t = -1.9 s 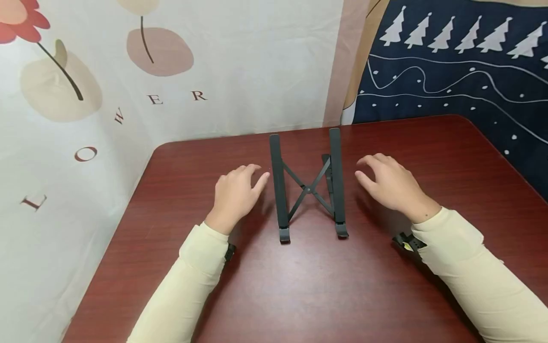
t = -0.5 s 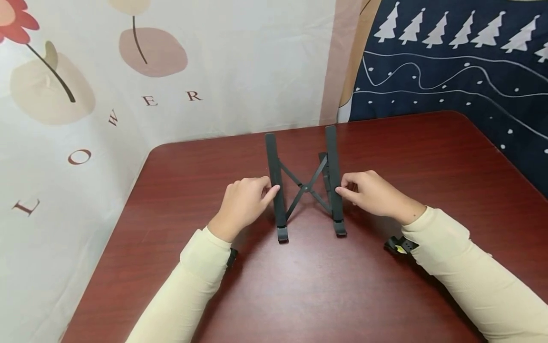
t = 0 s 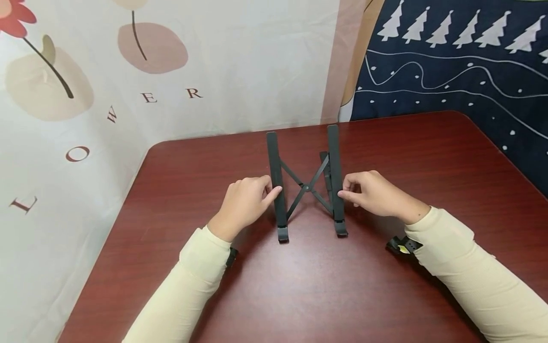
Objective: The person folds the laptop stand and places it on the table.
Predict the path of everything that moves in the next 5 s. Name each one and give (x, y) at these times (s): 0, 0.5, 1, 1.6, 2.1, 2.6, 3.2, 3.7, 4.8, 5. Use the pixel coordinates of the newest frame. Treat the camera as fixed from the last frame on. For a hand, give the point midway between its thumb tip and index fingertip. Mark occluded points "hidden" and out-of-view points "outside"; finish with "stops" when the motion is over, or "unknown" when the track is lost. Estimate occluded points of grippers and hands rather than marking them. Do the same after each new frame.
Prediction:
right hand: (335, 197) (336, 203) (338, 206) stops

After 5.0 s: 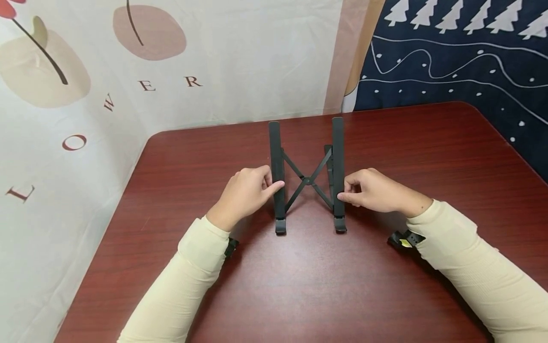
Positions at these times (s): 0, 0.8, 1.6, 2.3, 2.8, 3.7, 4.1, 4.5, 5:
left hand: (268, 187) (269, 197) (269, 199) (270, 200) (270, 200) stops

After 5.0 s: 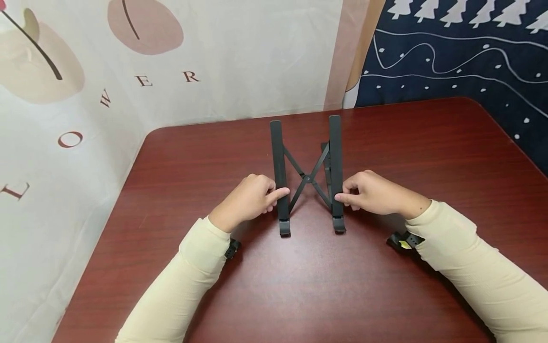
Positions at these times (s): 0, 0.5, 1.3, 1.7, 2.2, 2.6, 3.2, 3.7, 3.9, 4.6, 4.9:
left hand: (272, 201) (272, 201) (273, 202) (273, 204) (272, 206) (272, 206) (273, 206) (280, 212) (283, 214) stops
right hand: (337, 204) (337, 204) (336, 205) (335, 206) (336, 207) (336, 208) (337, 208) (331, 214) stops

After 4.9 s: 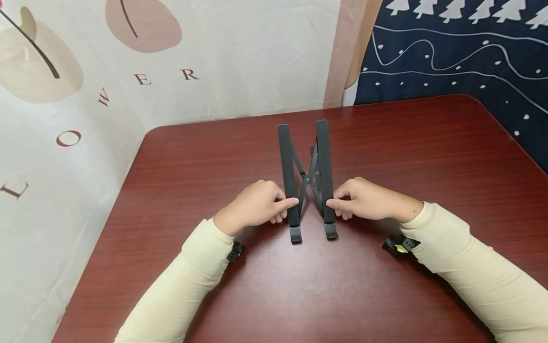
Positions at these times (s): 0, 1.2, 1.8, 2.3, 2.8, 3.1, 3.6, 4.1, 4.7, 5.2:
right hand: (328, 212) (325, 212) (323, 213) (323, 213) (323, 212) (323, 213) (322, 215) (320, 216) (319, 218) (317, 220)

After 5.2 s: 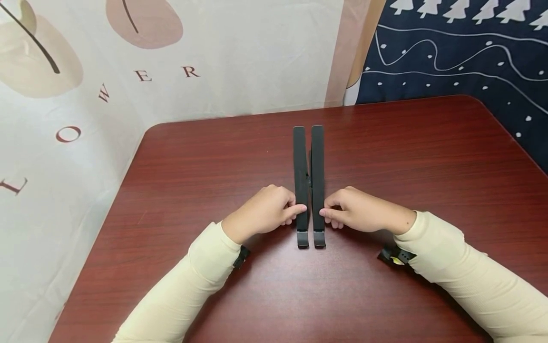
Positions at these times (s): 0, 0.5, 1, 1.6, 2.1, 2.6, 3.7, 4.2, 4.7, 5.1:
left hand: (290, 217) (291, 218) (293, 219) (291, 218) (290, 207) (291, 209) (291, 208) (287, 203) (286, 201) (286, 199)
right hand: (318, 220) (317, 222) (316, 222) (317, 217) (318, 142) (306, 144) (311, 145) (316, 139) stops

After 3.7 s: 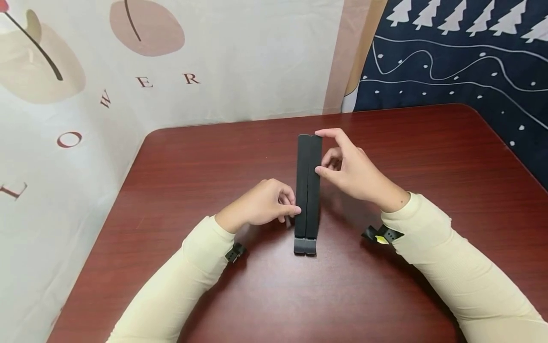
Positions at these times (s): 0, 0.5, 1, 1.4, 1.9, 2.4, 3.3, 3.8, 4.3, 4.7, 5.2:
black folding laptop stand: (308, 191) (306, 189) (308, 188) (307, 187) (308, 186) (307, 185) (304, 181) stops
left hand: (289, 214) (285, 209) (284, 207) (284, 204) (284, 203) (283, 200) (278, 194) (277, 191) (276, 181) (279, 185) (285, 195)
right hand: (309, 152) (314, 146) (315, 146) (315, 146) (317, 145) (318, 145) (319, 144) (318, 144) (324, 136) (332, 140) (333, 152)

